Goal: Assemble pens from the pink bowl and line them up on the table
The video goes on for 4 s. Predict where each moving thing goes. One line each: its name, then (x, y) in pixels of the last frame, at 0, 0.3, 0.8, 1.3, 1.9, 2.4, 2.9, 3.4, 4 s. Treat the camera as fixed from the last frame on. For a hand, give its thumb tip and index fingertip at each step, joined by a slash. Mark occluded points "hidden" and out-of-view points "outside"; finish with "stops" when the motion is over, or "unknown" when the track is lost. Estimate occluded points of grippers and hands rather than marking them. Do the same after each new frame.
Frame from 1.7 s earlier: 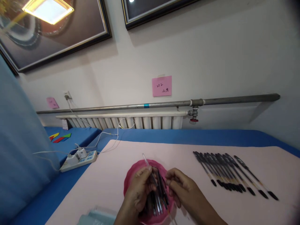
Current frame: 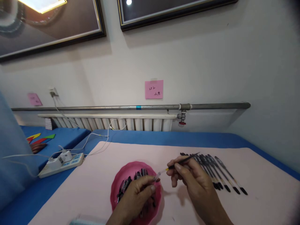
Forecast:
clear pen barrel: (157, 178) (158, 180) (145, 179) (128, 169) (120, 167) (120, 166) (122, 165) (123, 168) (132, 168)
black ink refill: (180, 162) (176, 165) (145, 166) (127, 159) (120, 158) (120, 158) (121, 158) (120, 163) (128, 163)
left hand: (155, 187)/(161, 183) (156, 188)/(162, 189) (147, 175)/(152, 173) (131, 165)/(134, 163) (124, 163)/(126, 161) (124, 163)/(125, 161) (126, 163)/(127, 162) (122, 163)/(125, 162) (134, 164)/(134, 165)
right hand: (177, 162)/(174, 163) (170, 165)/(169, 169) (165, 166)/(162, 165) (153, 187)/(149, 193) (146, 202)/(138, 207) (136, 217)/(126, 220) (129, 220)/outside outside (143, 184)/(142, 183)

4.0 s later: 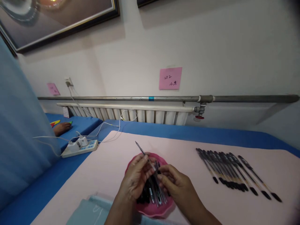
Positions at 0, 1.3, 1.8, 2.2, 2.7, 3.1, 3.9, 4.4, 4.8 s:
clear pen barrel: (147, 158) (152, 160) (154, 161) (154, 162) (154, 162) (153, 162) (154, 163) (153, 163) (165, 158)
black ink refill: (143, 153) (146, 154) (147, 155) (147, 156) (147, 157) (148, 156) (148, 156) (148, 156) (164, 153)
black pen end cap: (158, 172) (163, 171) (166, 171) (165, 171) (164, 172) (164, 174) (164, 174) (164, 174) hidden
left hand: (149, 155)/(149, 155) (155, 158)/(154, 158) (156, 158)/(155, 159) (156, 158)/(155, 159) (156, 158)/(156, 160) (156, 158)/(156, 160) (157, 158)/(157, 162) (159, 161)/(158, 165) (144, 159)/(143, 165)
right hand: (159, 175)/(157, 173) (163, 172)/(162, 174) (164, 172)/(162, 172) (163, 172)/(162, 172) (163, 174)/(163, 179) (165, 175)/(164, 181) (163, 175)/(163, 182) (162, 176)/(163, 183) (166, 170)/(165, 172)

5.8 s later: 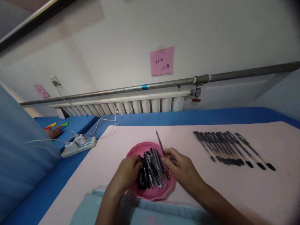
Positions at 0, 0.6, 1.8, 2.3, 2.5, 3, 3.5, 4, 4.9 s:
clear pen barrel: (162, 147) (161, 147) (147, 163) (149, 163) (151, 163) (153, 162) (153, 158) (153, 158) (148, 162)
black ink refill: (160, 143) (159, 143) (144, 160) (147, 160) (148, 160) (151, 159) (151, 154) (151, 154) (146, 159)
black pen grip sleeve: hidden hidden (131, 146) (134, 147) (137, 148) (146, 150) (146, 146) (146, 146) (141, 153)
left hand: (139, 162)/(142, 167) (140, 174)/(142, 174) (130, 146)/(128, 143) (133, 145)/(131, 143) (137, 146)/(135, 145) (149, 151)/(146, 150) (132, 163)/(135, 164) (134, 168)/(135, 165) (134, 144)/(134, 143)
right hand: (163, 157)/(161, 157) (163, 158)/(161, 159) (156, 174)/(155, 178) unknown

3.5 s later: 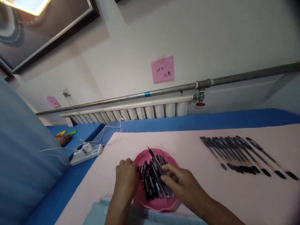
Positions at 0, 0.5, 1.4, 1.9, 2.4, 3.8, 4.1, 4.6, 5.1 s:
clear pen barrel: (159, 166) (159, 166) (154, 170) (155, 170) (155, 168) (155, 173) stops
black ink refill: (157, 162) (157, 162) (152, 167) (154, 166) (153, 165) (154, 171) stops
black pen grip sleeve: (152, 154) (152, 154) (146, 161) (149, 159) (149, 158) (150, 164) stops
silver pen tip cone: hidden hidden (140, 151) (144, 151) (146, 151) hidden (145, 154) stops
left hand: (138, 172)/(141, 172) (140, 177)/(141, 174) (140, 151)/(139, 151) (146, 152)/(146, 152) (146, 152)/(147, 151) (148, 152)/(149, 158) (146, 151)/(149, 154) (148, 152)/(148, 157) (148, 153)/(147, 158)
right hand: (163, 176)/(160, 177) (163, 176)/(160, 177) (161, 182)/(158, 184) (160, 182)/(158, 184) (158, 182)/(158, 186) (157, 185)/(158, 188) (158, 184)/(159, 187) stops

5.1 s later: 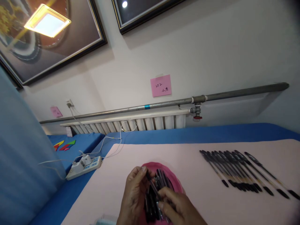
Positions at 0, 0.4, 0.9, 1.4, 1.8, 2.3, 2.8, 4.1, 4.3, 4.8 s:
clear pen barrel: (155, 188) (155, 189) (158, 184) (165, 174) (163, 176) (156, 188) (159, 192) (207, 167) stops
black ink refill: (153, 185) (153, 186) (155, 179) (163, 170) (161, 171) (155, 185) (156, 187) hidden hidden hidden
black pen end cap: hidden hidden (173, 213) (177, 198) (176, 200) hidden hidden hidden (218, 183) (218, 183)
black pen grip sleeve: (149, 177) (148, 175) (150, 171) (158, 160) (157, 161) (148, 175) (150, 180) hidden hidden hidden
silver pen tip cone: (144, 168) (144, 167) (146, 163) (155, 154) (154, 154) (144, 170) hidden hidden hidden hidden
clear and black pen cap: hidden hidden hidden hidden hidden (138, 167) (145, 172) (199, 156) stops
left hand: (148, 167)/(147, 173) (146, 166)/(150, 167) (143, 166)/(149, 166) (146, 185)/(149, 186) (149, 187)/(152, 186) (137, 164)/(137, 165) (144, 167)/(142, 170) (141, 167)/(140, 169) (138, 171)/(139, 172) (160, 189)/(154, 190)
right hand: (159, 202)/(159, 206) (159, 203)/(159, 206) (164, 197)/(160, 199) (167, 183)/(164, 186) (165, 184)/(164, 188) (163, 200)/(161, 204) (163, 203)/(162, 204) (201, 174)/(198, 179) (195, 179)/(193, 186) (194, 179)/(193, 185)

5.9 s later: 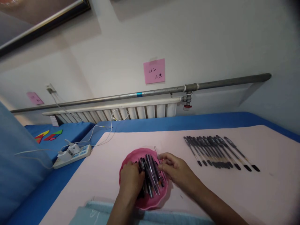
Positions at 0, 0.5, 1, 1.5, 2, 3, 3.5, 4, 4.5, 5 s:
clear pen barrel: (159, 159) (158, 159) (156, 159) (151, 166) (146, 177) (145, 175) (145, 174) (149, 166) (157, 164) (161, 160)
black ink refill: hidden hidden hidden (134, 159) (130, 157) (133, 158) (133, 158) (143, 156) (156, 158) (161, 153)
left hand: (141, 171)/(140, 171) (142, 169)/(139, 169) (143, 170)/(142, 171) (137, 153)/(135, 160) (129, 153)/(127, 152) (131, 153)/(130, 152) (131, 153)/(130, 152) (141, 153)/(143, 153) (123, 150)/(124, 150) (134, 176)/(138, 176)
right hand: (160, 165)/(157, 160) (159, 167)/(155, 162) (160, 169)/(155, 164) (157, 176)/(150, 172) (154, 188)/(148, 188) unknown

